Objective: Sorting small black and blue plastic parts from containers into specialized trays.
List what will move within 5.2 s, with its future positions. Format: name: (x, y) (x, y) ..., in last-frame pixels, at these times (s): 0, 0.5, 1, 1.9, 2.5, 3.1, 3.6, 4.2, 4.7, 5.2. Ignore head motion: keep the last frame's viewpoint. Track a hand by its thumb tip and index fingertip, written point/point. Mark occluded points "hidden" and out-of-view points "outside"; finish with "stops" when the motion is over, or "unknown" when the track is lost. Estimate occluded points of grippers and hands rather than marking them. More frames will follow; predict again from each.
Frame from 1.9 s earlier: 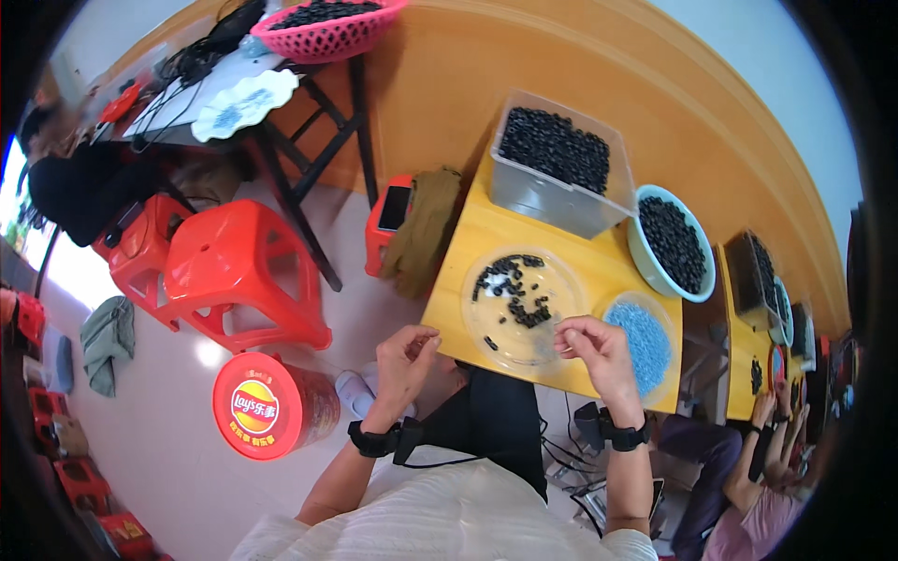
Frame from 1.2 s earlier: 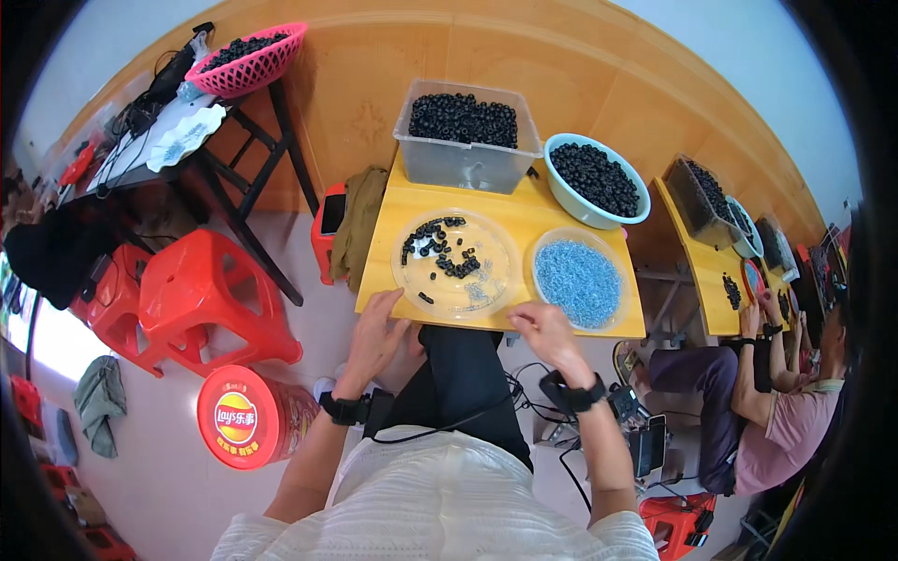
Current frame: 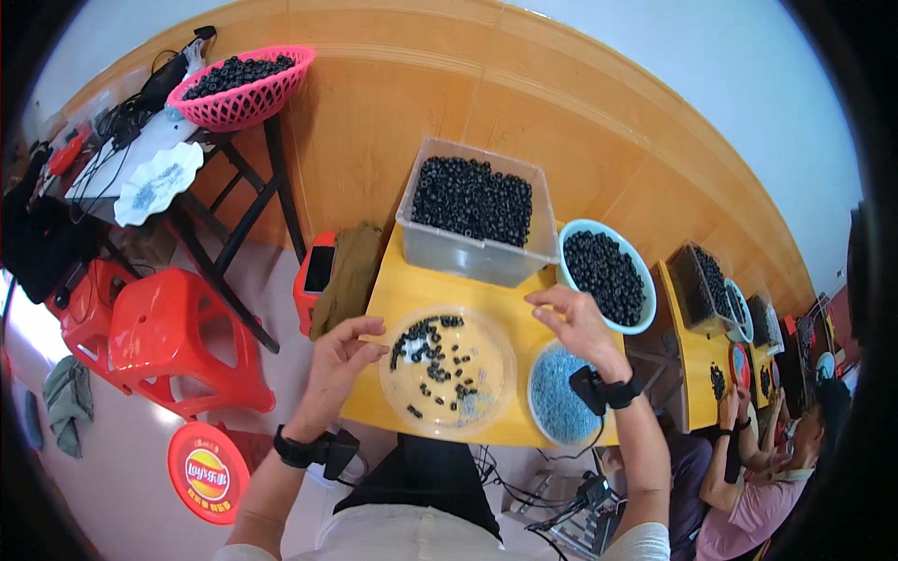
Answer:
clear plastic bin of black parts: (474, 213) (474, 213) (473, 222) (472, 214) (473, 208) (464, 238) (467, 229) stops
handful of black plastic parts: hidden hidden hidden hidden hidden hidden hidden hidden (468, 264) (477, 241)
left hand: (377, 347)/(378, 321) (439, 185)/(429, 170) (439, 158)/(427, 145) (410, 179)/(404, 169) (406, 178)/(400, 171) (402, 194)/(399, 186) (428, 197)/(416, 194) (456, 242)/(435, 233) (456, 221)/(442, 234) (481, 224)/(471, 220)
right hand: (537, 315)/(532, 302) (514, 221)/(514, 211) (515, 189)/(523, 174) (550, 196)/(554, 197) (560, 196)/(564, 198) (546, 217)/(547, 218) (509, 248)/(509, 240) (474, 249)/(489, 244) (464, 218)/(462, 236) (481, 196)/(474, 216)

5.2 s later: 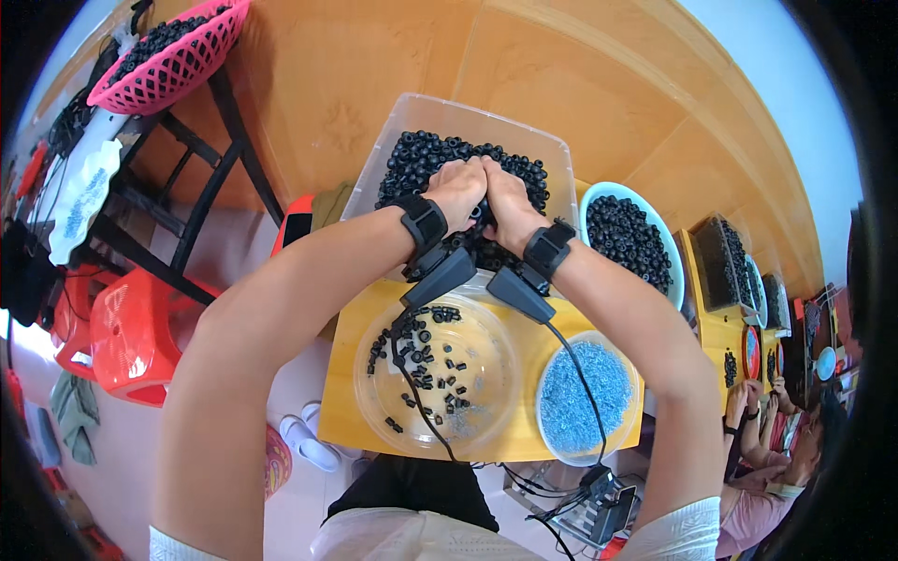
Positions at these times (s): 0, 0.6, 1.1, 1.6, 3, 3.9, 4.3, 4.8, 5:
handful of black plastic parts: (480, 213) (518, 217) (487, 310) (421, 350) (423, 367) hidden hidden hidden hidden
left hand: (485, 191)/(472, 183) (502, 226)/(505, 173) (464, 318)/(476, 257) (417, 347)/(414, 308) (360, 386)/(374, 376) (364, 400)/(349, 371) (364, 401)/(355, 371) stops
right hand: (485, 156)/(475, 180) (525, 160)/(509, 169) (510, 258)/(477, 260) (431, 308)/(417, 316) (525, 351)/(514, 349) (455, 418)/(455, 402) (476, 326)/(469, 315) (463, 317)/(464, 307) (462, 313)/(463, 304)

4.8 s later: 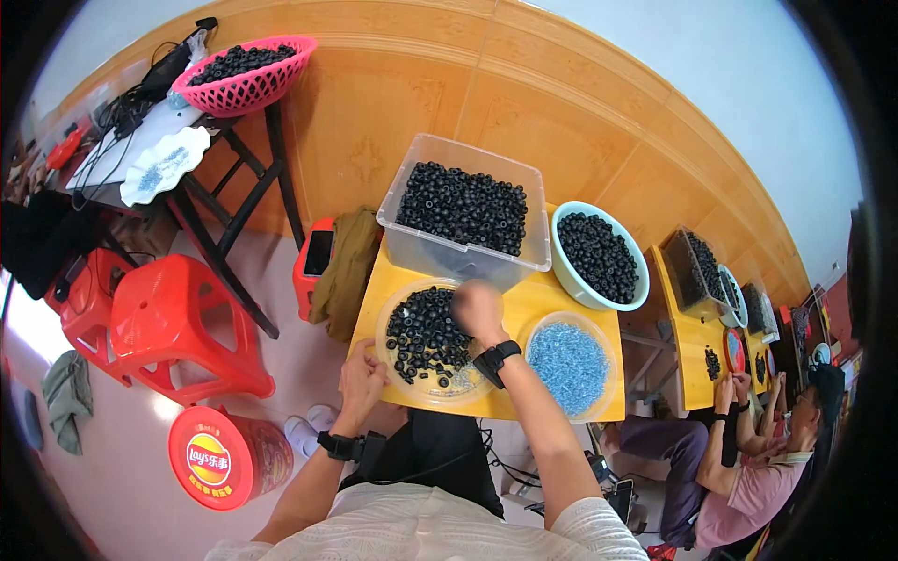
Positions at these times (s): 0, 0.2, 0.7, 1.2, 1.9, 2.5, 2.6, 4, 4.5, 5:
black plastic ring cap: hidden hidden hidden hidden hidden hidden hidden (439, 379) (443, 393) (443, 403)
left hand: (380, 366)/(375, 345) (381, 365)/(375, 346) (379, 358)/(375, 341) (425, 392)/(434, 403) (409, 415)/(415, 417) (405, 409)/(410, 415) (406, 409)/(410, 414) (441, 388)/(439, 376) (446, 400)/(441, 388) (447, 411)/(445, 400)
right hand: (462, 304)/(463, 296) (461, 301)/(462, 293) (478, 301)/(476, 284) (437, 406)/(444, 376) (423, 424)/(426, 414) (422, 420)/(424, 416) (422, 419)/(424, 416) (475, 390)/(471, 381) (455, 394)/(455, 389) (454, 406)/(455, 401)

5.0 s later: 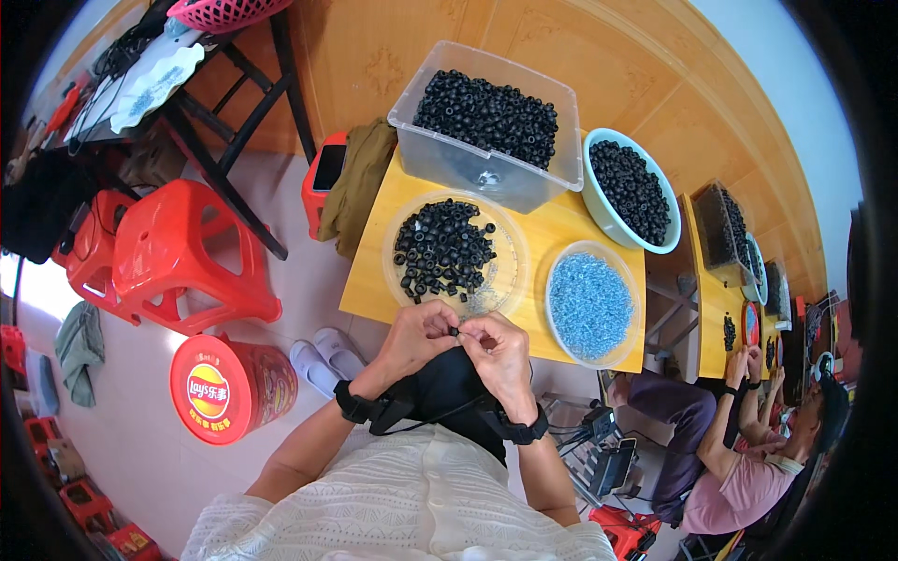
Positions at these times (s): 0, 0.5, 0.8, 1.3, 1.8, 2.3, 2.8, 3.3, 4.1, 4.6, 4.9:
black plastic ring cap: (453, 331) (441, 311) (419, 303) (429, 306) (448, 317) (446, 315) (446, 316) (449, 317) (450, 310) stops
small black plastic insert: hidden hidden (461, 297) (478, 295) (461, 321) (459, 317) (453, 317) hidden hidden hidden hidden
left hand: (457, 340)/(455, 327) (442, 323)/(439, 305) (421, 312)/(416, 297) (429, 317)/(425, 301) (446, 327)/(446, 310) (443, 326)/(442, 308) (445, 328)/(444, 310) (447, 327)/(445, 311) (450, 318)/(446, 302) (450, 315)/(446, 299) (446, 310)/(440, 298)
right hand: (465, 335)/(466, 330) (475, 315)/(474, 309) (466, 304)/(468, 297) (479, 302)/(484, 298) (471, 324)/(468, 316) (463, 322)/(461, 311) (467, 319)/(459, 307) (467, 321)/(460, 310) (468, 312)/(461, 305) (468, 315)/(458, 299) (454, 320)/(454, 290)

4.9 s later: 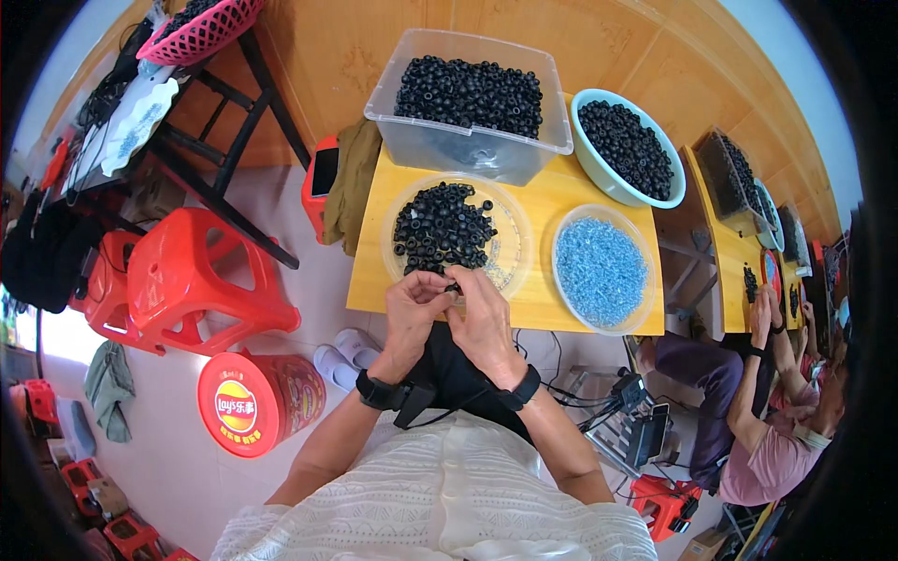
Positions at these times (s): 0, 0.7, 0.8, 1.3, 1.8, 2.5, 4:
black plastic ring cap: (452, 288) (454, 289) (453, 289) (483, 266) (513, 244) hidden hidden
left hand: (452, 294)/(445, 283) (447, 293)/(439, 282) (449, 294)/(443, 283) (449, 293)/(461, 307) (433, 281)/(446, 285) (430, 290)/(441, 290) (452, 308)/(455, 292)
right hand: (461, 303)/(455, 273) (458, 302)/(459, 275) (457, 305)/(459, 281) (456, 306)/(462, 298) (508, 249)/(517, 244) (498, 259)/(493, 251) (464, 311)/(458, 295)

